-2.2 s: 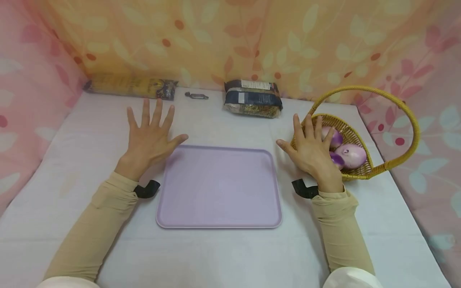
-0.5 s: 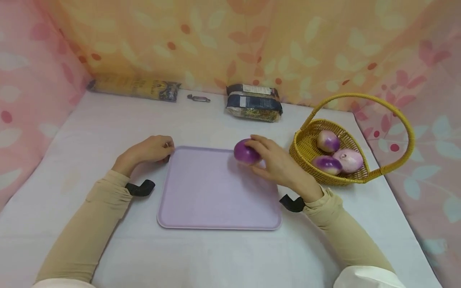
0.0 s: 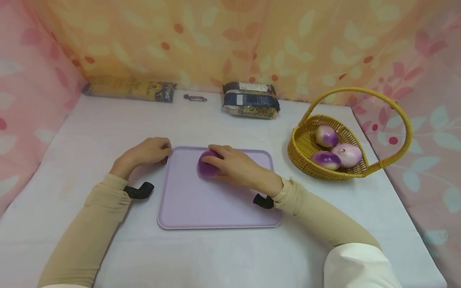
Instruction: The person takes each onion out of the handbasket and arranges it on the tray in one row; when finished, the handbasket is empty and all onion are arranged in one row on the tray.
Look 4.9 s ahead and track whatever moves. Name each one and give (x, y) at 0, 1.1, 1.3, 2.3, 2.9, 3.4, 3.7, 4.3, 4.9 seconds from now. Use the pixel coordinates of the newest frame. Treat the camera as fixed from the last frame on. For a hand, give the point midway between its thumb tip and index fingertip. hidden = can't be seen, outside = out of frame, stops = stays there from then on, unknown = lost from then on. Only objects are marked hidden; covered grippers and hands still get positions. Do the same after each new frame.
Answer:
purple onion: (209, 165) (177, 174) stops
purple and white onion: (326, 160) (326, 160) (326, 160) (322, 157) (321, 144) (263, 146) (239, 163) (221, 166) (210, 168)
right hand: (207, 169) (174, 179) (174, 178) (321, 152) (319, 139) (262, 148) (234, 167) (218, 169) (206, 170)

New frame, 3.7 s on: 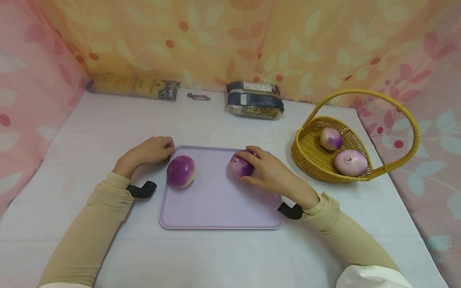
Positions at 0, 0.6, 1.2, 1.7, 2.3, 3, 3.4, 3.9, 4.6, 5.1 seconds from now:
purple and white onion: (243, 164) (225, 167) (213, 168) stops
right hand: (238, 168) (222, 169) (210, 171) (208, 172) (206, 176) (207, 174) (206, 175) (206, 175) (291, 133) (351, 148)

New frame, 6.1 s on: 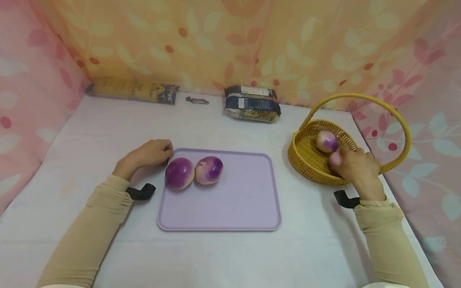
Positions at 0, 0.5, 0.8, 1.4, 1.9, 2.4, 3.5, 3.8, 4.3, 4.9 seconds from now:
pale pink-topped onion: (341, 162) (320, 144) (289, 152) (258, 163) (267, 159) (256, 169) (236, 170) stops
right hand: (338, 153) (318, 141) (288, 151) (257, 163) (263, 158) (251, 169) (233, 171) (232, 172) (237, 166) (323, 126)

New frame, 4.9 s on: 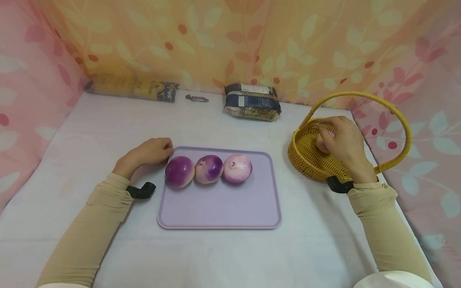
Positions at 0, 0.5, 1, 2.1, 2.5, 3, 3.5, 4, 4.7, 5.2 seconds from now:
small purple and cream onion: (326, 142) (326, 143) (327, 147) (279, 159) (279, 156) (277, 153) (275, 155) (271, 166) (265, 172) (264, 172)
right hand: (323, 125) (321, 137) (322, 143) (271, 159) (273, 154) (273, 151) (272, 154) (267, 167) (263, 173) (260, 173)

